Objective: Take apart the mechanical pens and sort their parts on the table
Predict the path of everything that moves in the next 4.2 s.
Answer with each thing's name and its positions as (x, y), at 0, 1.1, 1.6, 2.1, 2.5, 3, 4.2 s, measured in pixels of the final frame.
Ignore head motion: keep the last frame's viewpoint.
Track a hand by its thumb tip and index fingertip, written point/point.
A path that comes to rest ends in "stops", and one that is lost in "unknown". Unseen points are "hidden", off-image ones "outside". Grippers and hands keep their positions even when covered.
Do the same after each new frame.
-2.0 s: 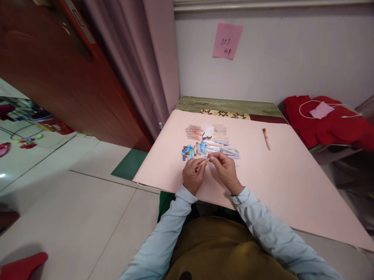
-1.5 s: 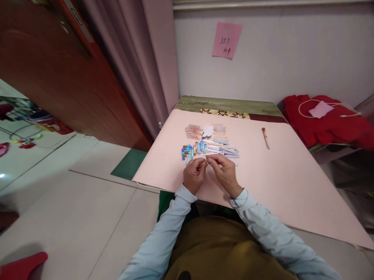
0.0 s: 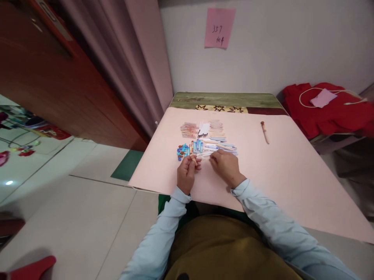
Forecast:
orange patterned pen section: (193, 159) (196, 159) (204, 163) (209, 161) (209, 163) (207, 166) (200, 160)
left hand: (195, 160)/(197, 158) (198, 164)/(194, 154) (205, 167)/(204, 165) (207, 169)/(205, 161) (205, 168)/(206, 168) (209, 171)/(207, 163) (199, 165)/(201, 160)
right hand: (212, 158)/(213, 159) (216, 158)/(216, 159) (205, 167)/(204, 161) (216, 158)/(217, 158) (215, 159)/(216, 159) (212, 163)/(215, 166) (223, 154)/(222, 154)

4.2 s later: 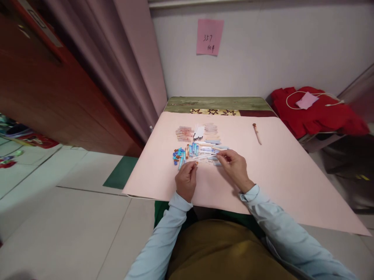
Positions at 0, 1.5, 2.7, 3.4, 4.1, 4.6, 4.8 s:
orange patterned pen section: (196, 163) (194, 164) (204, 171) (190, 164) stops
left hand: (196, 168)/(198, 163) (195, 167)/(194, 165) (204, 174)/(206, 171) (193, 167)/(190, 164) (194, 166)/(193, 163) stops
right hand: (218, 156)/(218, 157) (204, 158)/(204, 160) (206, 174)/(209, 169) (220, 161)/(218, 162) (211, 162)/(210, 162) (207, 160)/(209, 162) (207, 160)/(209, 162)

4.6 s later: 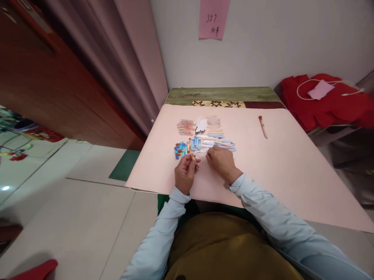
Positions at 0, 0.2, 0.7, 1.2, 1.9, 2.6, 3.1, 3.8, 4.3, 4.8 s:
orange patterned pen section: (192, 156) (192, 157) (197, 159) (202, 160) (199, 163) (197, 158) (198, 158) (201, 161) (201, 162) (194, 157)
left hand: (196, 160)/(196, 158) (195, 160)/(195, 158) (199, 163)/(198, 159) (201, 164)/(201, 160) (200, 165)/(200, 161) (199, 163)/(197, 160) (199, 163)/(198, 160) (201, 165)/(202, 161) (201, 166)/(202, 162) (196, 162)/(195, 158)
right hand: (209, 154)/(211, 156) (209, 154)/(211, 156) (207, 156)/(208, 158) (210, 155)/(211, 156) (216, 156)/(216, 158) (218, 155)/(216, 156) (214, 156)/(215, 157) (205, 156)/(204, 157) (204, 159)/(203, 158) (246, 144)/(244, 143)

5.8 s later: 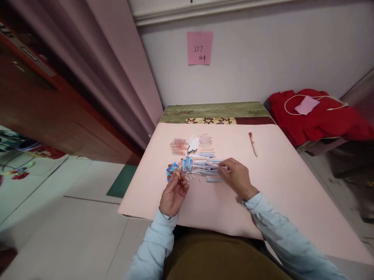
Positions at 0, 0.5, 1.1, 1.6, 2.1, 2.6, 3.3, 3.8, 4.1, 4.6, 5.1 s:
beige pen barrel: (215, 164) (226, 163) (201, 169) (203, 170) (205, 170) (213, 174) (215, 176) (214, 177) (215, 178) (223, 169) (234, 172)
orange patterned pen section: (178, 174) (177, 170) (170, 168) (166, 173) (181, 168) hidden hidden hidden hidden hidden (204, 171)
white pen refill: hidden hidden hidden (191, 173) (192, 164) (193, 164) (196, 163) (198, 165) (200, 167) (208, 163) (216, 171)
left hand: (178, 176)/(179, 173) (178, 175)/(179, 171) (178, 169)/(172, 171) (180, 172)/(174, 175) (195, 167)/(193, 170) (182, 155)/(178, 160) (188, 156)/(183, 159) (191, 157)/(186, 161) (193, 158)/(189, 162) (205, 171)/(202, 167) (207, 172)/(205, 173)
right hand: (219, 168)/(220, 168) (228, 169)/(228, 166) (202, 169)/(199, 170) (201, 171)/(202, 174) (199, 169)/(198, 170) (215, 179)/(214, 179) (219, 180)/(216, 180) (219, 182)/(217, 182) (219, 181)/(218, 182) (227, 174)/(225, 172) (229, 173)/(227, 170)

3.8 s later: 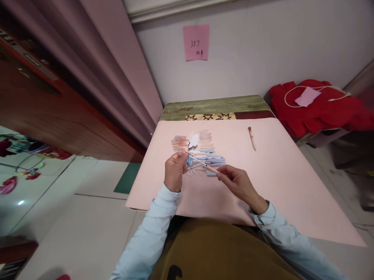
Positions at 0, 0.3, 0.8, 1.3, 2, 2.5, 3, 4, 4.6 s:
beige pen barrel: (213, 170) (215, 171) (222, 163) (231, 165) (216, 171) (215, 172) (212, 172) (213, 174) (213, 176)
white pen refill: (198, 160) (199, 161) (207, 158) (215, 165) hidden hidden hidden hidden hidden
left hand: (190, 153)/(187, 157) (193, 153)/(189, 157) (204, 165)/(201, 162) (206, 166)/(205, 167) (199, 162)/(197, 164) (201, 164)/(202, 166) (203, 164)/(203, 166) (204, 166)/(204, 166) (207, 168)/(206, 167)
right hand: (218, 175)/(216, 175) (218, 174)/(217, 175) (225, 167)/(223, 166) (227, 166)/(226, 164) (217, 174)/(217, 171) (218, 173)/(218, 173) (217, 174)/(218, 176) (218, 174)/(218, 183) (215, 177)/(214, 184)

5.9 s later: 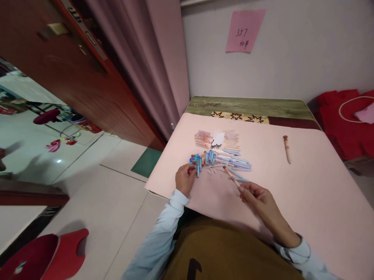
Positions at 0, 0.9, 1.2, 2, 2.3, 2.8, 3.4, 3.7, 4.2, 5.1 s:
beige pen barrel: (237, 184) (241, 180) (259, 175) (283, 183) (295, 188) (300, 190) (312, 144) (300, 144) (297, 143) (300, 147)
orange patterned pen section: (229, 173) (234, 168) (250, 164) (273, 173) (283, 177) (294, 178) (313, 137) (300, 138) (296, 137) (301, 141)
brown pen topper: (193, 166) (189, 162) (223, 153) (262, 162) (277, 168) (289, 171) (314, 129) (301, 132) (297, 132) (301, 135)
left hand: (195, 170)/(195, 169) (186, 166)/(186, 164) (216, 157)/(215, 154) (253, 158)/(249, 156) (267, 164)/(260, 158) (282, 167)/(270, 161) (255, 188)/(255, 187) (254, 187)/(254, 188) (254, 187)/(255, 188) (254, 191)/(256, 191)
right hand: (239, 188)/(239, 192) (243, 184)/(239, 186) (259, 180)/(254, 179) (278, 187)/(273, 186) (285, 193)/(280, 187) (281, 194)/(278, 194) (307, 152)/(304, 154) (297, 149)/(296, 150) (296, 150)/(294, 151) (294, 155)/(288, 154)

